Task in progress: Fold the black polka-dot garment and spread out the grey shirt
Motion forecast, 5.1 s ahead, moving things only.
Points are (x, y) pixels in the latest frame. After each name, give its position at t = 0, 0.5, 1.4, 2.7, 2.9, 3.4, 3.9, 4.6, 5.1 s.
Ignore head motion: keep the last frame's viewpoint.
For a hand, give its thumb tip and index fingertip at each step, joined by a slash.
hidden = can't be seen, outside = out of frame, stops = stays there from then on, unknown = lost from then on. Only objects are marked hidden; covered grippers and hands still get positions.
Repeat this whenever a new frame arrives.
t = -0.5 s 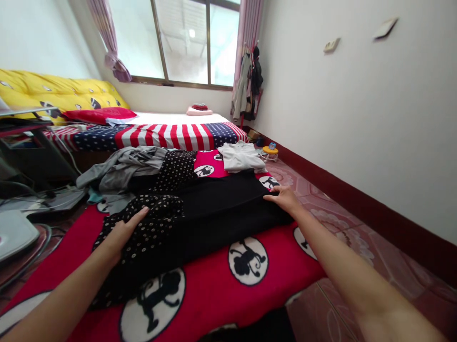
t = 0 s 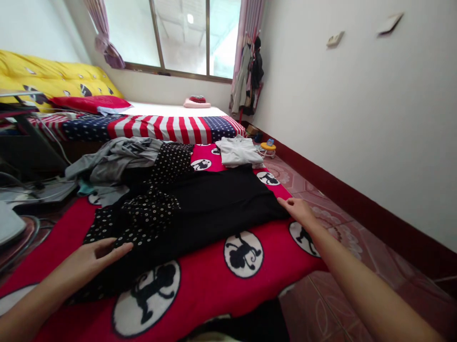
black polka-dot garment: (189, 213) (190, 214) (189, 209) (198, 210) (198, 211) (195, 213) (177, 214) (191, 212) (189, 206)
right hand: (278, 200)/(284, 209) (281, 203)/(285, 203) (246, 203)/(244, 191) (211, 215)/(208, 208) (224, 204)/(222, 198) (205, 194)/(209, 188) (209, 149)/(213, 149) (241, 163)/(245, 156) (246, 160)/(250, 150)

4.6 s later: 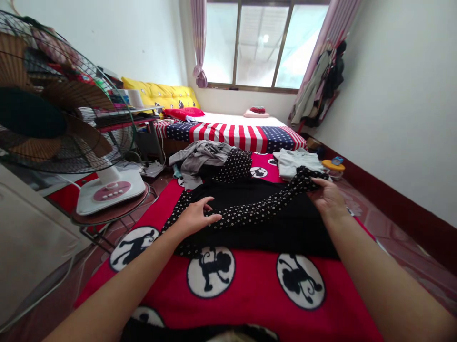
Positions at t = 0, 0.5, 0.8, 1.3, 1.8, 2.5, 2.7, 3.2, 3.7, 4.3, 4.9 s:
black polka-dot garment: (250, 215) (250, 209) (245, 212) (248, 213) (247, 212) (245, 215) (244, 215) (240, 214) (242, 215) (246, 214) (248, 216)
left hand: (220, 217)/(215, 199) (213, 199)/(217, 197) (208, 219)/(219, 218) (211, 214)/(219, 211) (209, 216)/(218, 217) (213, 217)/(220, 222) (214, 218)/(220, 223) (207, 219)/(205, 202) (187, 218)/(188, 215) (249, 195)/(251, 193) (256, 206)/(253, 202)
right hand: (310, 180)/(316, 174) (319, 178)/(326, 169) (326, 214)/(330, 213) (338, 221)/(343, 222) (333, 224)/(335, 213) (250, 203)/(251, 202) (244, 195)/(245, 197) (244, 199)/(244, 200) (244, 199)/(244, 200) (259, 191)/(255, 188) (326, 216)/(323, 214)

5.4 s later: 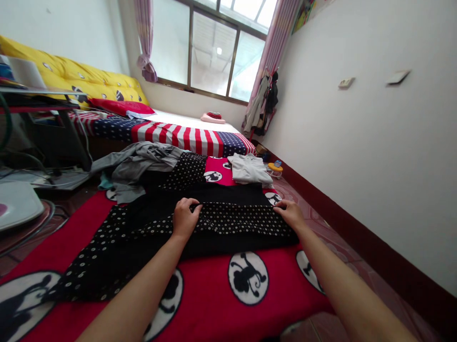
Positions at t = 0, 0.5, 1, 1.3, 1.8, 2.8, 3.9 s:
black polka-dot garment: (201, 220) (205, 219) (204, 221) (201, 221) (202, 225) (198, 224) (198, 238)
left hand: (199, 205)/(199, 206) (220, 229)/(218, 214) (204, 234)/(209, 219) (186, 230)/(194, 229) (212, 224)/(212, 210) (130, 273)/(153, 237) (167, 197)/(173, 187)
right hand: (274, 208)/(275, 208) (236, 216)/(237, 208) (275, 226)/(275, 216) (284, 231)/(278, 230) (246, 217)/(243, 208) (263, 246)/(255, 226) (226, 221)/(224, 218)

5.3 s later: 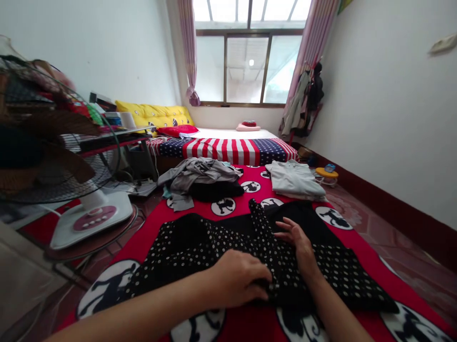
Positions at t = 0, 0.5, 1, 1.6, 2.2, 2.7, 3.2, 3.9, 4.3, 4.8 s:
black polka-dot garment: (239, 247) (235, 257) (240, 257) (243, 261) (242, 259) (242, 267) (244, 268) (236, 228) stops
left hand: (272, 303)/(272, 286) (200, 227)/(205, 221) (188, 237)/(201, 228) (183, 232)/(184, 226) (182, 224)/(193, 219) (176, 242)/(180, 250) unknown
right hand: (295, 226)/(284, 220) (266, 257)/(259, 260) (259, 227)/(259, 212) (296, 219)/(294, 218) (305, 205)/(299, 202) (331, 232)/(324, 235) (313, 226)/(314, 221) (260, 273)/(254, 243) (264, 197)/(261, 189) (319, 223)/(322, 218)

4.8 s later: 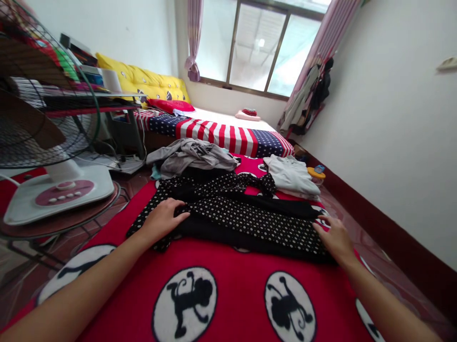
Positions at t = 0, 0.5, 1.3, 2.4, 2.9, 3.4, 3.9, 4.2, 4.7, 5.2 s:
black polka-dot garment: (232, 217) (239, 218) (240, 216) (239, 225) (235, 226) (231, 227) (234, 228) (236, 227) (230, 226) (232, 227)
left hand: (188, 212)/(185, 206) (192, 215)/(183, 203) (198, 214)/(191, 212) (198, 224)/(200, 214) (222, 243)/(227, 225) (190, 216)/(191, 209) (171, 235)/(169, 233) (169, 237)/(170, 221) (160, 227)/(154, 238) unknown
right hand: (313, 221)/(315, 218) (312, 237)/(318, 236) (315, 234)/(314, 229) (339, 241)/(334, 242) (316, 239)/(315, 226) (265, 239)/(262, 224) (231, 229)/(225, 223) (188, 221)/(185, 216) (198, 209)/(199, 209) (195, 214)/(194, 216)

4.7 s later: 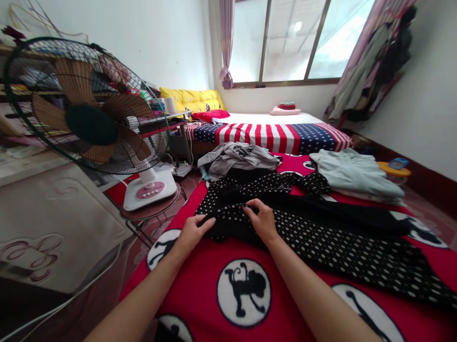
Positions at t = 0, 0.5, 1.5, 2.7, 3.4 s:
black polka-dot garment: (278, 225) (280, 227) (284, 225) (278, 224) (307, 230)
right hand: (245, 206)/(245, 207) (242, 211)/(241, 213) (250, 216)/(247, 210) (312, 226)/(306, 225) (316, 221)/(321, 206)

